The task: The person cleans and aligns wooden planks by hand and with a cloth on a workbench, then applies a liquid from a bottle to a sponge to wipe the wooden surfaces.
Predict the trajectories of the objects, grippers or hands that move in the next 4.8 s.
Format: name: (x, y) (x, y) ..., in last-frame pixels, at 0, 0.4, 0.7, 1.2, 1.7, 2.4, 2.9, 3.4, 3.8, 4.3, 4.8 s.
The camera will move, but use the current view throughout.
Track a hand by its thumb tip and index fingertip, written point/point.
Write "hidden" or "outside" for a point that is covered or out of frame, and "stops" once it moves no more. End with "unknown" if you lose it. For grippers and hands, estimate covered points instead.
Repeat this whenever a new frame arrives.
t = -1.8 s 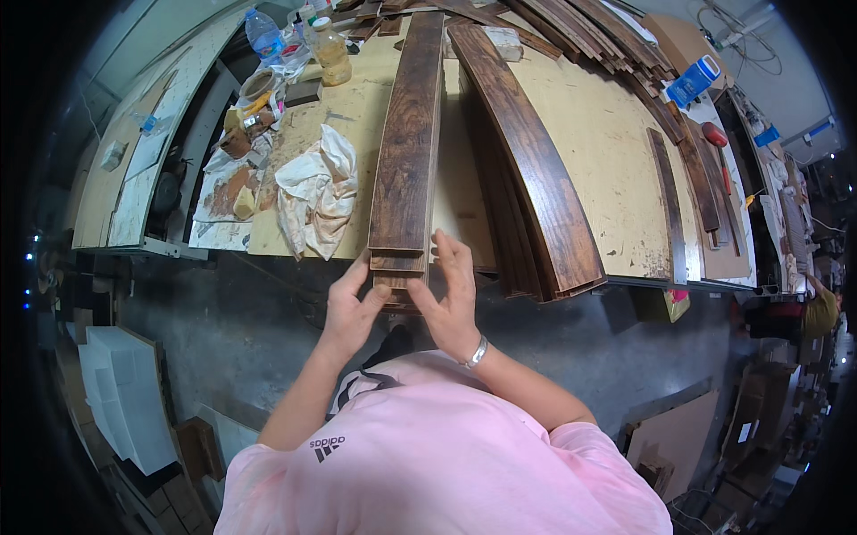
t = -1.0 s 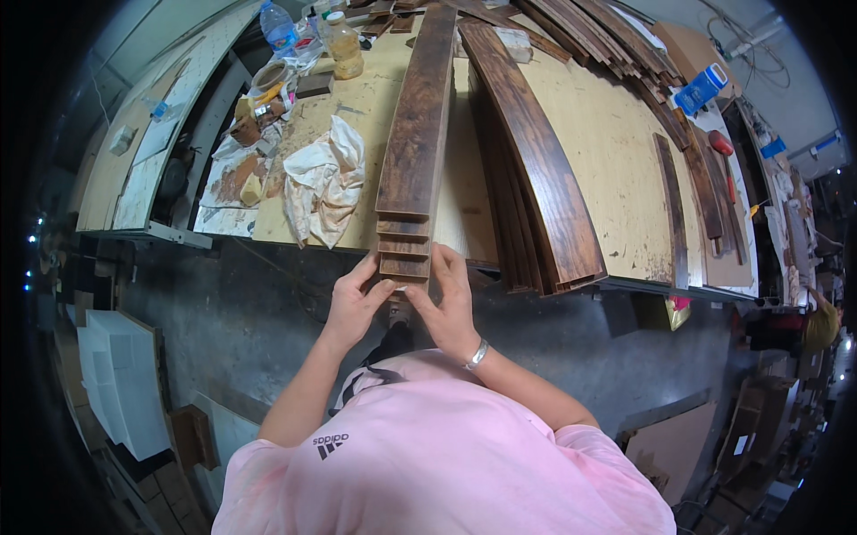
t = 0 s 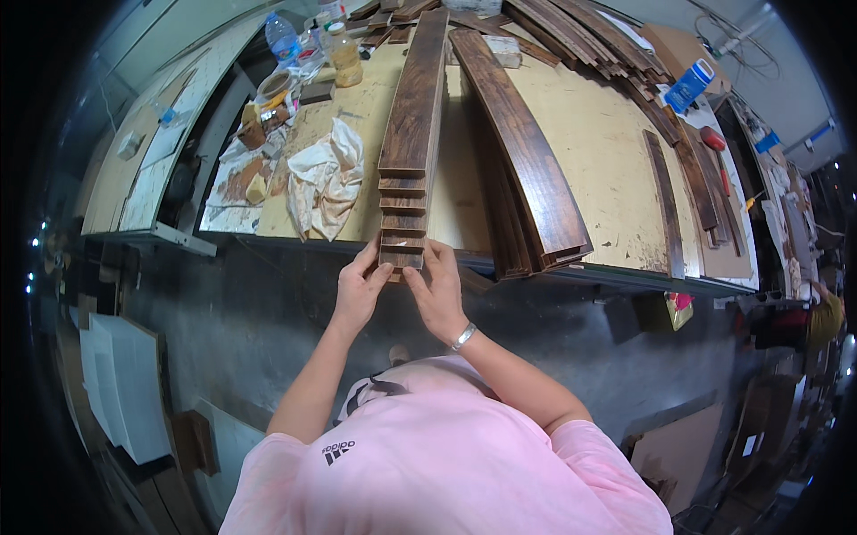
stack of dark wooden planks: (414, 116) (419, 114) (421, 107) (423, 105) (428, 97) (421, 92) (427, 100) stops
left hand: (390, 263)/(384, 233) (398, 273)/(390, 239) (402, 262)/(392, 234) (403, 270)/(397, 241) (401, 272)/(396, 243) (402, 241)/(390, 209) (398, 268)/(387, 234) (400, 258)/(395, 239) (402, 252)/(394, 217) (398, 222)/(394, 226) (399, 275)/(396, 248)
right hand: (405, 270)/(423, 239) (409, 274)/(424, 242) (412, 265)/(425, 244) (414, 267)/(426, 248) (415, 273)/(427, 248) (420, 243)/(436, 205) (421, 268)/(439, 241) (418, 265)/(431, 246) (418, 250)/(434, 218) (428, 227)/(434, 227) (415, 274)/(428, 249)

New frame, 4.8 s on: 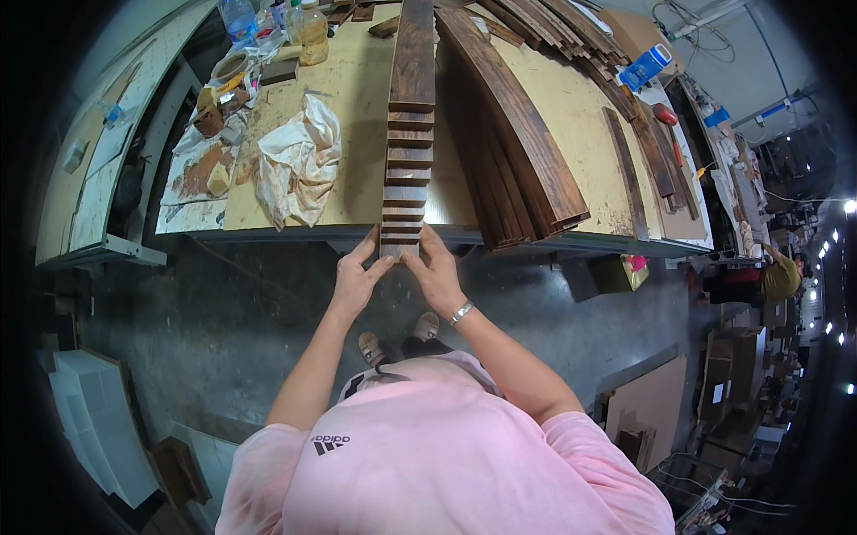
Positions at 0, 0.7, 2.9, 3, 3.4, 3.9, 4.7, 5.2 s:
stack of dark wooden planks: (412, 75) (413, 65) (417, 64) (418, 62) (419, 63) (418, 58) stops
left hand: (387, 255)/(379, 227) (389, 243)/(379, 213) (401, 257)/(392, 231) (400, 256)/(391, 230) (397, 252)/(389, 231) (397, 244)/(393, 227) (391, 239)/(382, 214) (466, 239)/(458, 224)
right hand: (405, 252)/(412, 225) (409, 242)/(425, 205) (409, 263)/(416, 237) (409, 262)/(416, 236) (407, 259)/(410, 238) (406, 248)/(412, 236) (414, 240)/(426, 212) (561, 232)/(548, 230)

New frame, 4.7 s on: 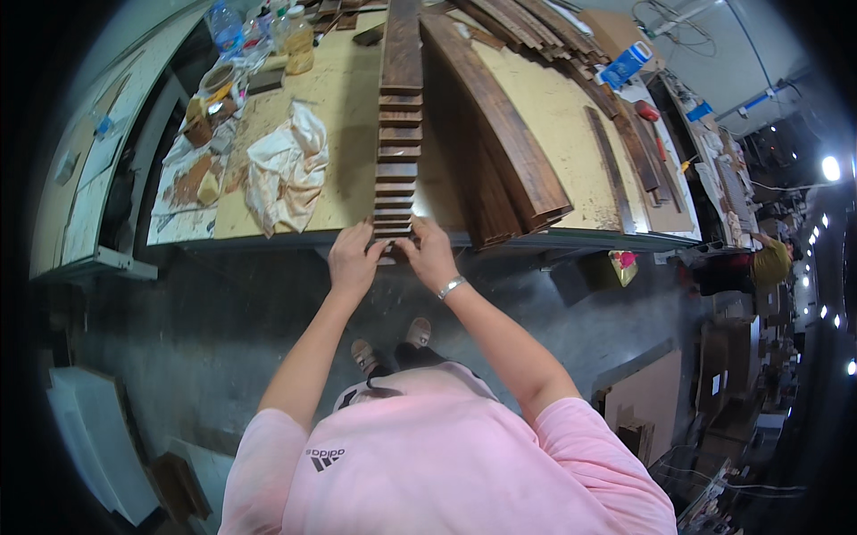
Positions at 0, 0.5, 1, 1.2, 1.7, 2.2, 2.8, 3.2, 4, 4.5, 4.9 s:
stack of dark wooden planks: (490, 120) (490, 120) (493, 111) (504, 118) (537, 111) (532, 114) (531, 115) (613, 113) (621, 135) (603, 137) (600, 138)
left hand: (380, 242)/(370, 217) (453, 238)/(445, 225) (440, 162)/(455, 169) (433, 172)/(462, 174) (442, 79)/(463, 96) (453, 81)/(463, 100) (458, 93)/(460, 110) (514, 160)/(480, 139) (524, 221)/(499, 180) (526, 224)/(502, 180) (533, 238)/(505, 186)
right hand: (403, 243)/(413, 215) (547, 228)/(534, 227) (468, 168)/(443, 171) (479, 181)/(461, 180) (504, 107)/(479, 112) (495, 103)/(474, 108) (498, 112)/(476, 117) (543, 194)/(529, 157) (539, 214)/(546, 176) (539, 207)/(541, 181) (546, 209)/(538, 191)

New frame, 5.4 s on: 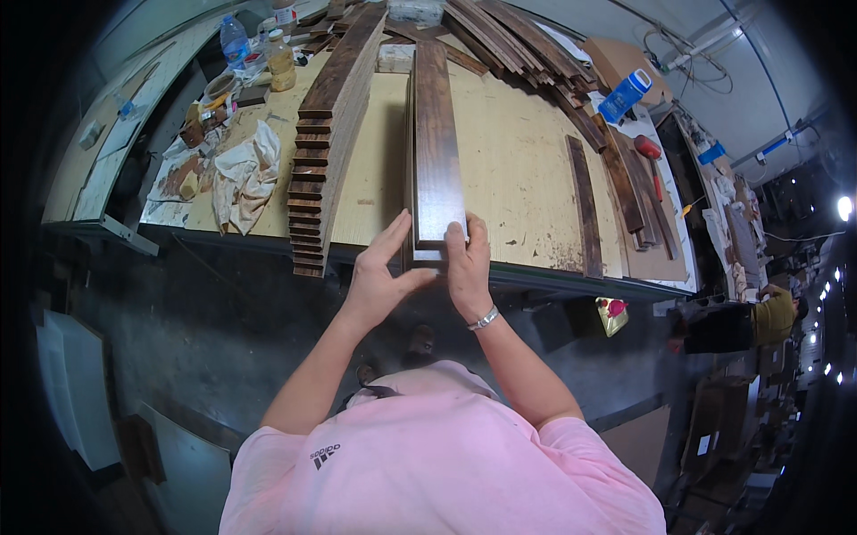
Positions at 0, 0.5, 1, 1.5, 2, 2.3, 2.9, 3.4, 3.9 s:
stack of dark wooden planks: (435, 139) (434, 139) (437, 136) (435, 128) (436, 127) (435, 123) (436, 120) (434, 117) (435, 111)
left hand: (423, 271)/(405, 214) (423, 271)/(404, 225) (422, 277)/(404, 232) (419, 268)/(404, 240) (419, 264)/(407, 245) (415, 275)/(401, 243) (417, 278)/(401, 244) (415, 272)/(407, 250) (413, 272)/(400, 248)
right hand: (453, 222)/(453, 220) (452, 237)/(452, 228) (448, 246)/(449, 238) (438, 237)/(446, 244) (437, 234)/(448, 248) (448, 241)/(448, 241) (442, 246)/(446, 246) (435, 253)/(439, 255) (432, 251)/(440, 251)

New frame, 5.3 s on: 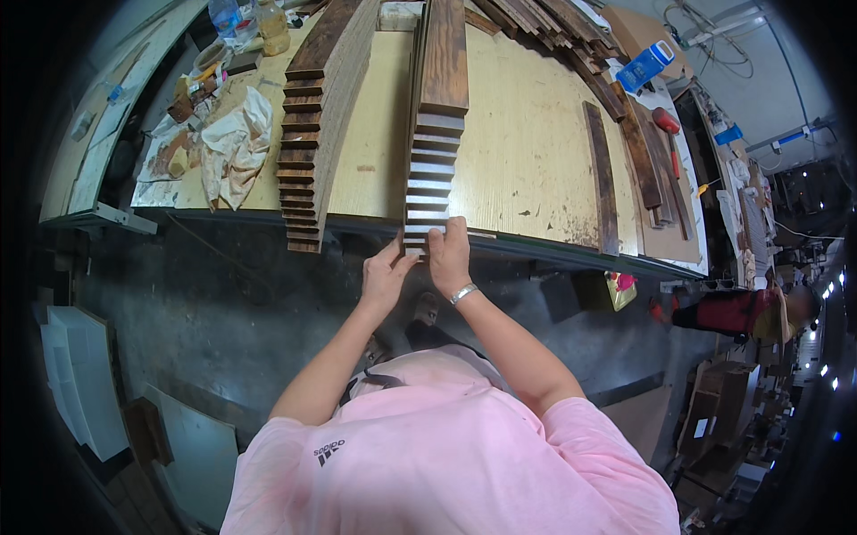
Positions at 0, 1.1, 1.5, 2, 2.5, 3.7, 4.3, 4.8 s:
stack of dark wooden planks: (442, 70) (445, 66) (442, 64) (439, 57) (442, 63) (437, 52) stops
left hand: (413, 257)/(406, 230) (413, 253)/(407, 229) (414, 260)/(409, 236) (411, 258)/(399, 226) (408, 259)/(401, 230) (371, 221)/(361, 202) (256, 123)/(257, 119) (432, 177)/(418, 134)
right hand: (427, 226)/(440, 224) (426, 224)/(439, 227) (424, 225)/(438, 229) (419, 236)/(442, 220) (428, 259)/(437, 236) (462, 185)/(461, 169) (425, 64)/(433, 38) (424, 68)/(431, 49)

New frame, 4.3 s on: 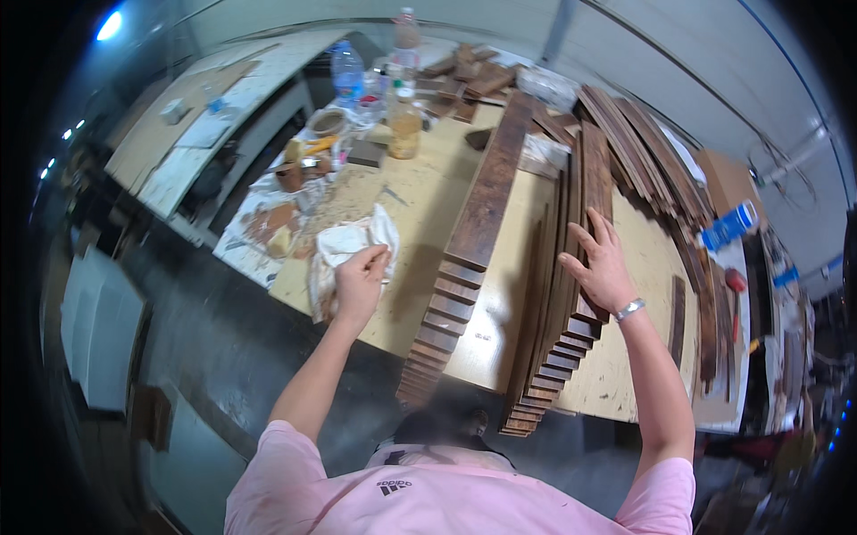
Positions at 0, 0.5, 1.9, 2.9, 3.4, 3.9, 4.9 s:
stack of dark wooden planks: (578, 238) (579, 243) (580, 222) (600, 239) (600, 250) (590, 256) (590, 256)
gray-brown sanding sponge: (366, 154) (366, 154) (366, 154) (580, 316) (467, 423) (470, 282) (414, 289)
left hand: (387, 263)/(387, 256) (546, 374)/(544, 329) (361, 164)/(368, 149) (552, 339)/(580, 297) (447, 437)/(455, 408) (446, 296)/(460, 252) (397, 300)/(399, 258)
right hand: (567, 257)/(577, 224) (564, 260)/(573, 236) (577, 274)/(578, 250) (557, 239)/(562, 234) (542, 226)/(549, 204) (501, 208)/(512, 168) (520, 214)/(530, 177)

